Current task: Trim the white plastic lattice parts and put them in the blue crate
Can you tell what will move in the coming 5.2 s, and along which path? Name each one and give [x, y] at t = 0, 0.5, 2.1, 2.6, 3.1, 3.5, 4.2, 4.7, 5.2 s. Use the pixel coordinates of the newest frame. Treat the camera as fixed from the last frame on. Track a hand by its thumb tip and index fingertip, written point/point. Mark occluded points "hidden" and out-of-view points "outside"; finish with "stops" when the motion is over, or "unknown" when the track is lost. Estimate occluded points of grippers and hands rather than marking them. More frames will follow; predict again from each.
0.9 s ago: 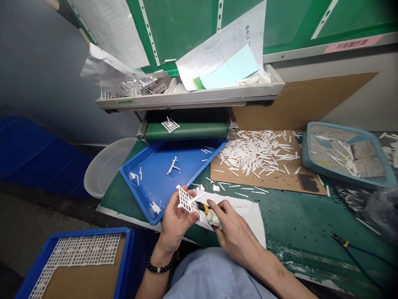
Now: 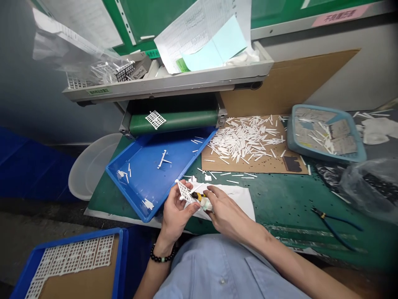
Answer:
yellow cutters with taped handles: [203, 201] [214, 195] hidden hidden hidden [224, 203] [210, 197] [194, 196] [198, 197]
white plastic lattice part: [185, 192] [200, 188] [79, 286] outside outside stops
white plastic lattice part: [163, 159] [163, 159] [163, 159] [163, 159] [163, 159] [162, 161] [161, 181] [177, 197] [182, 195]
left hand: [196, 204]/[184, 183] [208, 194]/[198, 181] [75, 286]/[81, 284] outside [51, 252]/[45, 249] [158, 171]/[157, 165] [147, 181]/[153, 180] [161, 191]/[173, 191] [167, 187]/[181, 186]
right hand: [214, 209]/[203, 193] [222, 201]/[218, 196] unknown

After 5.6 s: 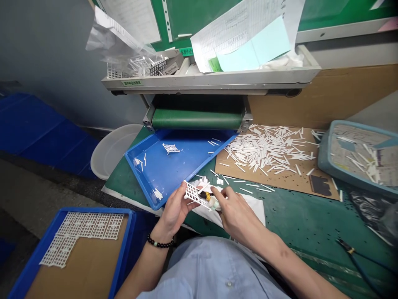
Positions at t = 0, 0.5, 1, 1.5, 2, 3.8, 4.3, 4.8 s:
yellow cutters with taped handles: [211, 199] [214, 199] [216, 199] [224, 196] [234, 192] hidden hidden hidden
white plastic lattice part: [197, 194] [199, 192] [199, 191] [209, 186] [219, 179] [76, 271] [70, 251] [60, 255]
left hand: [185, 182]/[196, 185] [199, 199]/[197, 181] [207, 201]/[201, 183] [217, 195]/[211, 180] [229, 188]/[224, 177] [78, 270]/[81, 270] [74, 256]/[82, 250] [100, 203]/[100, 198]
right hand: [228, 208]/[212, 190] [230, 208]/[217, 194] [231, 210]/[218, 194] [233, 205]/[228, 199] [239, 199]/[237, 197] unknown

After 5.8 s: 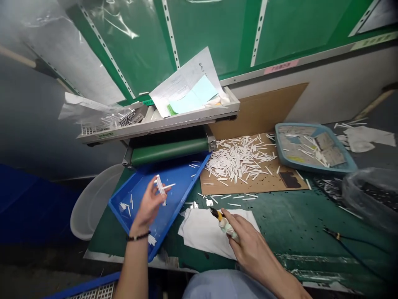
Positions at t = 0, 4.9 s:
left hand: [166, 192]/[159, 178] [138, 198]/[137, 190]

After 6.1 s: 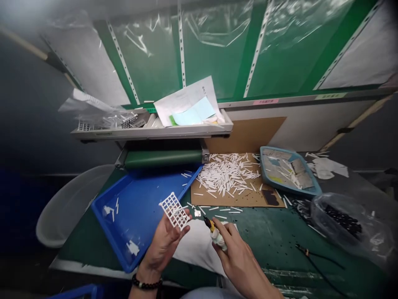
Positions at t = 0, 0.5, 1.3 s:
yellow cutters with taped handles: [215, 233] [201, 236] [204, 238]
white plastic lattice part: [175, 211] [181, 226] [187, 227]
left hand: [178, 227]/[180, 209] [194, 247]/[182, 213] [202, 247]/[189, 219]
right hand: [221, 242]/[212, 218] [215, 249]/[200, 220] [210, 249]/[201, 231]

